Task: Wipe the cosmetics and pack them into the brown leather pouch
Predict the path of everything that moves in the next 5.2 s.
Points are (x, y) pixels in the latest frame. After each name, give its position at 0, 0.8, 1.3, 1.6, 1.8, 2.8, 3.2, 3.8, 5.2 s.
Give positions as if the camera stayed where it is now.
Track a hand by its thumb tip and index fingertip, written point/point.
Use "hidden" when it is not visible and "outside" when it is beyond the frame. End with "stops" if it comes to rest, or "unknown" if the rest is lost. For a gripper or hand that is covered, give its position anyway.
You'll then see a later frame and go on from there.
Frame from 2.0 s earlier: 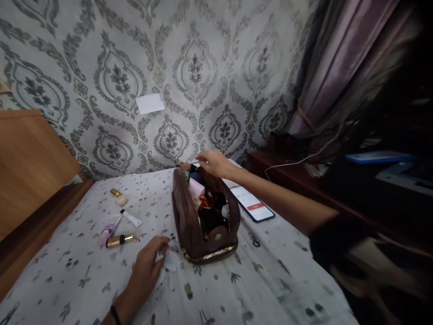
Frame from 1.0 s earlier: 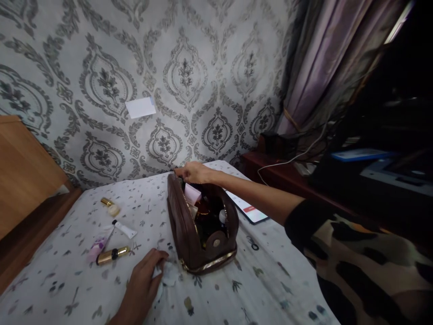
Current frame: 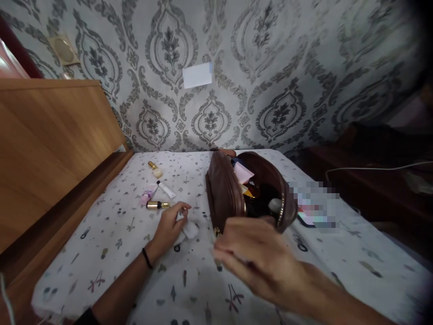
white wet wipe: (186, 227) hidden hidden hidden hidden (172, 221) (181, 240) (183, 222) hidden
slim white tube with black cap: (166, 190) (166, 190) (166, 190) (166, 190) (166, 190) (178, 201) (188, 223) (197, 213) (178, 227)
left hand: (185, 212)/(191, 212) (152, 194)/(143, 200) (149, 194)/(142, 198) (147, 194)/(141, 194) (147, 193)/(145, 190) (185, 198)/(178, 200) (193, 215)/(188, 216) (191, 221)/(187, 216) unknown
right hand: (213, 249)/(219, 266) (178, 246)/(186, 257) (179, 246)/(186, 257) (179, 244)/(185, 257) (179, 245)/(185, 257) (188, 234)/(187, 215) (186, 242)/(190, 240) (189, 232)/(188, 220) (191, 240)/(188, 237)

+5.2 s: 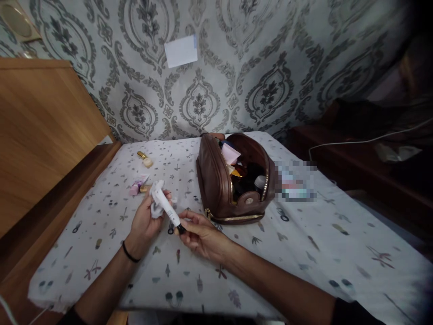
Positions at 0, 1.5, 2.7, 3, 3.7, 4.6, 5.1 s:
white wet wipe: hidden (168, 227) (177, 247) (185, 239) (179, 228) (176, 230) (155, 195)
slim white tube with black cap: (169, 210) (172, 206) (192, 234) (199, 247) (247, 143) (244, 154) (243, 154)
right hand: (180, 220)/(179, 219) (177, 228)/(187, 225) (209, 226)/(201, 219) (221, 250)/(215, 253) (259, 142)/(256, 147) (251, 148)/(252, 154) (207, 221)/(226, 238)

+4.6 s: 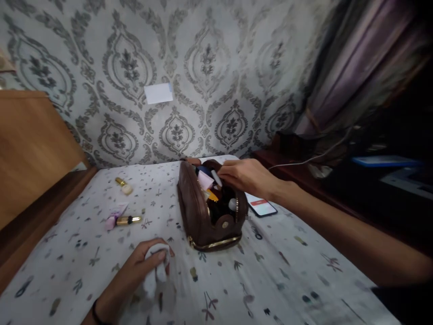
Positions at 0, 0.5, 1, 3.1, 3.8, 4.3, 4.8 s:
white wet wipe: (155, 269) (131, 229) (106, 222) (132, 240) (164, 260) (148, 269) (157, 270)
pink and white cream tube: (115, 217) (115, 217) hidden (149, 263) (172, 246) (171, 255) (175, 261)
left hand: (167, 248)/(169, 260) (138, 213)/(140, 220) (123, 208)/(114, 205) (132, 216)/(146, 225) (182, 273)/(173, 226) (159, 281)/(164, 245) (166, 241)/(166, 253)
right hand: (219, 175)/(221, 180) (184, 255)/(204, 270) (161, 268)/(176, 278) (154, 298)/(157, 269) (170, 250)/(166, 253) (174, 251)/(177, 269) (168, 279)/(175, 271)

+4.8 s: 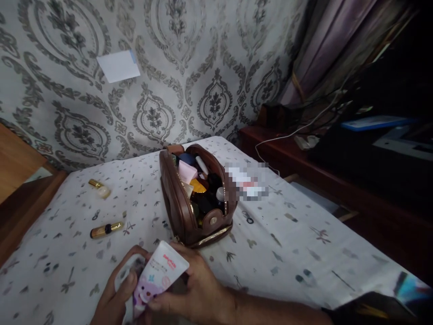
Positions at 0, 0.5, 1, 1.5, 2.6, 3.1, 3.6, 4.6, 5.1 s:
white wet wipe: (133, 296) (141, 272) (127, 275) (129, 299) outside (110, 321) outside (124, 290) (79, 240)
pink and white cream tube: (158, 275) (163, 248) (155, 290) (154, 259) (203, 160) (202, 163) (202, 165) stops
left hand: (140, 260)/(148, 265) (144, 270)/(148, 247) (133, 261)/(135, 252) (118, 253)/(122, 262) (131, 276)/(131, 284) (130, 291)/(131, 301) (133, 295)/(136, 303) (136, 258)/(139, 259) (65, 206)/(80, 214)
right hand: (141, 316)/(155, 295) (148, 288)/(151, 262) (136, 310)/(149, 287) (153, 287)/(164, 248) (205, 167)/(203, 163) (198, 165)/(196, 160) (202, 168)/(204, 168) (188, 208)/(197, 214) (130, 294)/(141, 305)

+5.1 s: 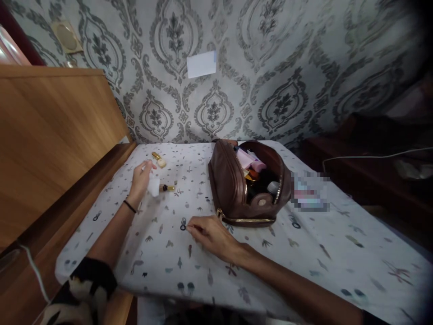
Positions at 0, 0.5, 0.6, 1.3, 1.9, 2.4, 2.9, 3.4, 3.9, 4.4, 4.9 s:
white wet wipe: (154, 185) (165, 195) (166, 196) (189, 217) (188, 207) (191, 204) (195, 200) (204, 231) (251, 164) (246, 162) (244, 155)
small cream-colored jar: (161, 162) (169, 179) (170, 181) (189, 220) (183, 224) (180, 222) (189, 218) (217, 205) (268, 167) (245, 167) hidden
left hand: (152, 159)/(156, 169) (167, 159)/(164, 156) (169, 161)/(166, 158) (201, 219)/(196, 213) (184, 194)/(190, 200) (192, 196)/(191, 209) (192, 188)/(198, 198) (200, 194)/(198, 200) (255, 153)/(257, 152) (243, 152)/(245, 158) (247, 158)/(250, 163)
right hand: (187, 227)/(192, 238) (185, 219)/(189, 229) (185, 219)/(190, 229) (209, 205)/(198, 214) (200, 233)/(191, 212) (181, 232)/(183, 209) (194, 225)/(193, 209) (231, 215)/(227, 191) (282, 168)/(280, 156) (256, 169)/(254, 167) (258, 170)/(253, 165)

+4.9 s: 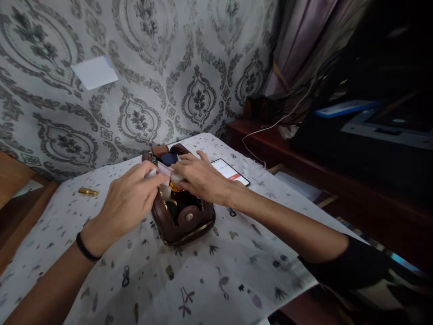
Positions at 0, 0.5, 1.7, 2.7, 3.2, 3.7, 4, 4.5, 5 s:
white wet wipe: (152, 174) (144, 181) (109, 243) (119, 251) (95, 249) (92, 250) (90, 250) (119, 270) (121, 295)
concealer tube with gold cap: (96, 235) (96, 235) (96, 235) (96, 235) (99, 233) (102, 231) (104, 248) (135, 283) (136, 272)
left hand: (153, 179)/(165, 178) (147, 189)/(159, 190) (115, 235)/(127, 230) (125, 243)/(135, 243) (98, 234)/(107, 230) (105, 238)/(107, 229) (103, 242)/(107, 242) (127, 264)/(136, 246) (127, 244)/(146, 246)
right hand: (177, 181)/(174, 176) (165, 186)/(166, 182) (166, 198)/(172, 205) (174, 228)/(169, 211) (185, 203)/(177, 199) (157, 279)/(154, 286) (128, 275)/(122, 254) (119, 287)/(131, 281) (123, 297)/(122, 281)

